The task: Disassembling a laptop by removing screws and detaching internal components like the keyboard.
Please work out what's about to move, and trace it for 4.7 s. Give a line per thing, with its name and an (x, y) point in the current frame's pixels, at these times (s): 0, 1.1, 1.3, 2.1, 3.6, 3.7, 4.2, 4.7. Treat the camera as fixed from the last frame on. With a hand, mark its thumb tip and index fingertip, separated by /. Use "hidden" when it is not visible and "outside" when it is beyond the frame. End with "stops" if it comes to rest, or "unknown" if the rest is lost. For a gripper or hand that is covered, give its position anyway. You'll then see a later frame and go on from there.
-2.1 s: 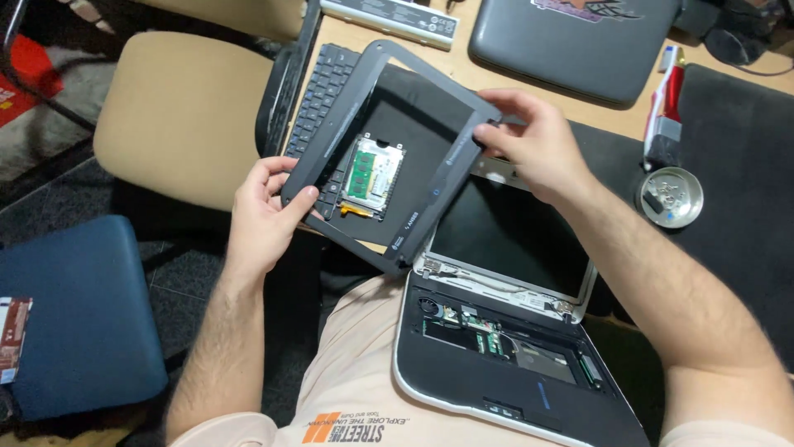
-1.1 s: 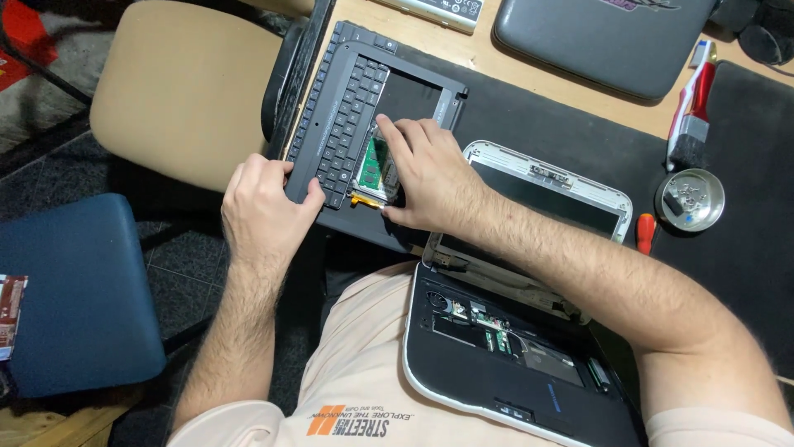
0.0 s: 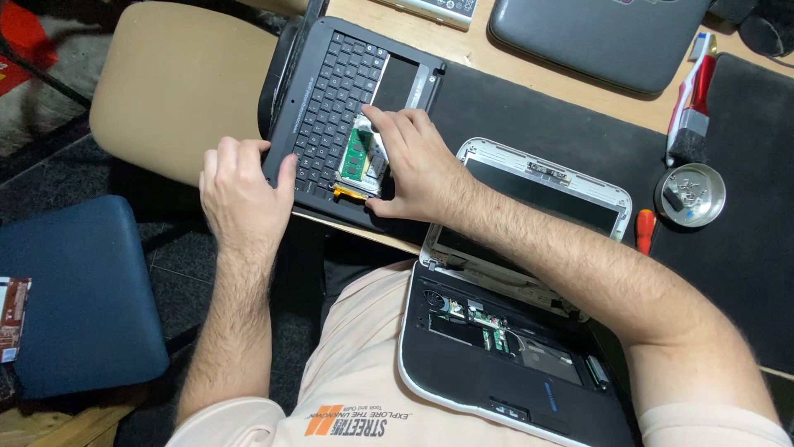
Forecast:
black laptop screen bezel: (355, 124) (356, 125) (356, 124) (353, 122) (371, 124) stops
orange-handled screwdriver: (644, 232) (644, 232) (644, 232) (644, 232) (681, 222) (697, 221) (690, 223) (679, 225)
left hand: (289, 164)/(266, 150) (359, 227)/(328, 141) (360, 227)/(330, 145) (359, 226)/(332, 148) (487, 227)/(489, 188) (491, 232)/(493, 193) (473, 209)/(487, 185) (447, 210)/(489, 182)
right hand: (372, 201)/(365, 105) (394, 184)/(390, 116) (395, 188)/(386, 136) (403, 188)/(394, 146) (664, 240)/(686, 228) (679, 225)/(734, 212) (678, 220)/(749, 220) (669, 220)/(715, 218)

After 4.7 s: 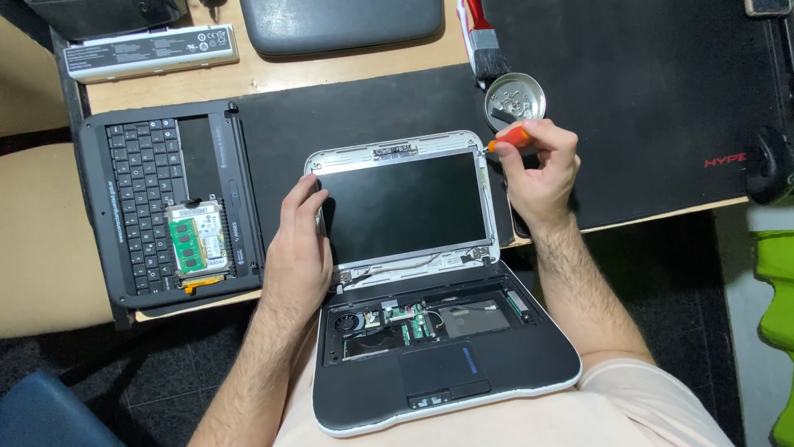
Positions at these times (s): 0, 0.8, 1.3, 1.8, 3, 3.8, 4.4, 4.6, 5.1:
orange-handled screwdriver: (507, 140) (503, 141) (504, 135) (503, 132) (577, 99) (599, 95) (375, 133) (318, 134) (303, 154)
left hand: (308, 236)/(326, 193) (310, 236)/(326, 186) (321, 223)/(328, 194) (380, 253)/(347, 186) (379, 253)/(339, 179) (354, 230)/(323, 187) (352, 226)/(320, 194) stops
right hand: (498, 140)/(529, 121) (530, 114)/(518, 101) (523, 117)/(515, 107) (512, 118)/(512, 109) (600, 86)/(592, 80) (574, 89)/(581, 89) (355, 158)/(365, 105) (309, 145)/(307, 109) (297, 170)/(282, 144)

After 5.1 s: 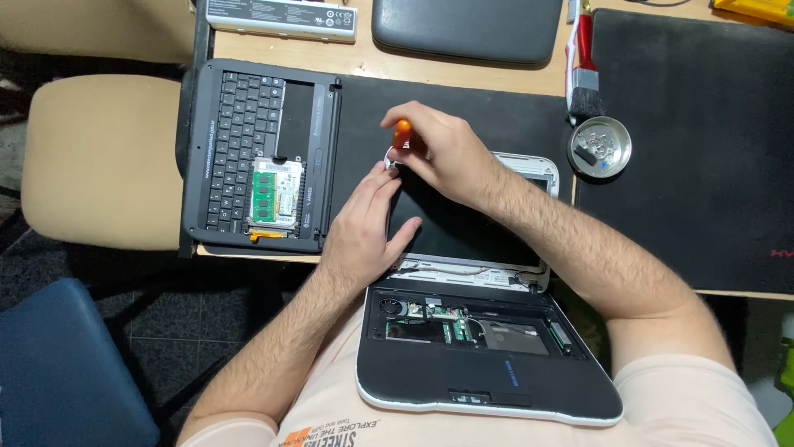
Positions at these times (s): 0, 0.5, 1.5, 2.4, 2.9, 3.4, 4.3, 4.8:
orange-handled screwdriver: (402, 138) (394, 144) (393, 146) (388, 136) (393, 139) (420, 128) (707, 126) (597, 250)
right hand: (389, 152)/(386, 124) (380, 130)/(385, 128) (389, 133)/(385, 129) (397, 116)/(369, 117) (377, 151)/(381, 125) (415, 127)/(416, 107) (686, 123)/(688, 121) (571, 253)/(576, 238)

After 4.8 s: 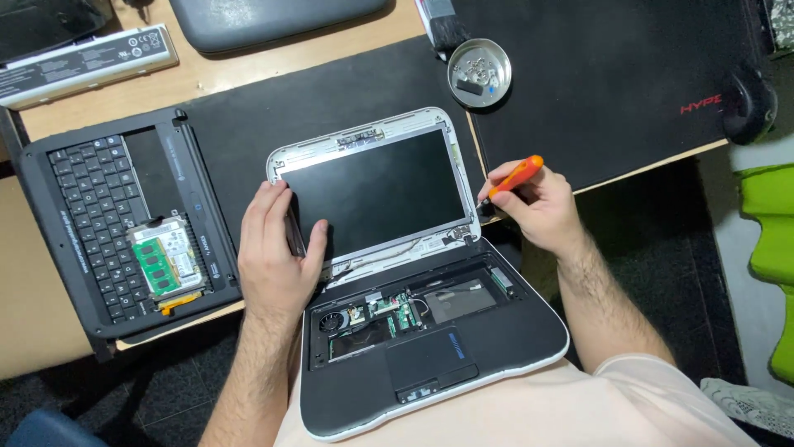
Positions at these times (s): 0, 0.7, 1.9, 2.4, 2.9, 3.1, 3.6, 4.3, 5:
orange-handled screwdriver: (510, 181) (503, 197) (506, 203) (495, 203) (494, 198) (500, 211) (516, 184) (570, 39) (337, 216)
left hand: (320, 219)/(289, 191) (321, 219)/(290, 192) (321, 219)/(290, 192) (325, 222)/(289, 191) (351, 250)/(288, 183) (353, 252)/(289, 184) (351, 252)/(288, 183) (319, 258)/(284, 192) (301, 280)/(284, 200)
right hand: (487, 194)/(488, 177) (482, 209)/(486, 193) (498, 212)/(511, 186) (500, 203)/(503, 187) (511, 191)/(483, 180) (481, 226)/(496, 193) (536, 172)/(521, 155) (539, 38)/(547, 40) (329, 241)/(323, 195)

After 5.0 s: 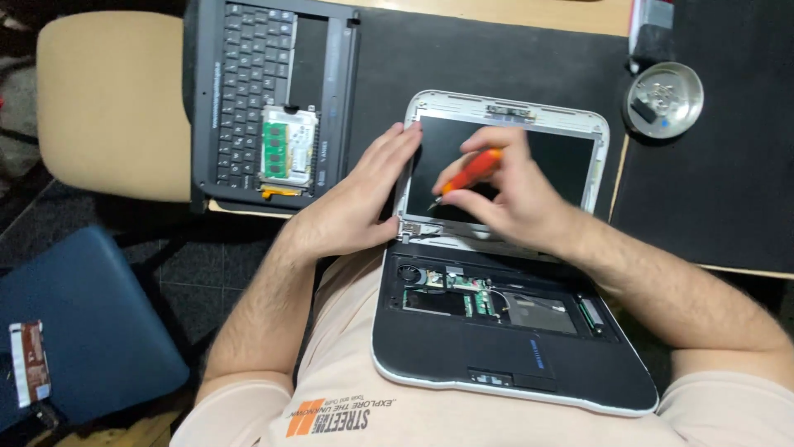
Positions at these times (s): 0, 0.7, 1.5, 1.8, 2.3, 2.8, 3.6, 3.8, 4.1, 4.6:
orange-handled screwdriver: (468, 175) (417, 193) (386, 219) (394, 217) (389, 208) (399, 215) (503, 145) (688, 83) (789, 80) (783, 111)
left hand: (393, 220)/(419, 137) (398, 217)/(418, 134) (400, 225)/(416, 134) (399, 226)/(416, 141) (405, 227)/(414, 137) (404, 228)/(415, 138) (404, 220)/(419, 130) (422, 215)/(419, 125) (435, 180)/(421, 124) (430, 189)/(423, 133)
right hand: (446, 196)/(466, 149) (407, 203)/(410, 183) (388, 220)/(370, 205) (380, 230)/(375, 213) (392, 198)/(359, 195) (387, 241)/(385, 204) (520, 139)/(503, 119) (673, 75)/(693, 65) (751, 65)/(746, 73) (754, 122)/(702, 119)

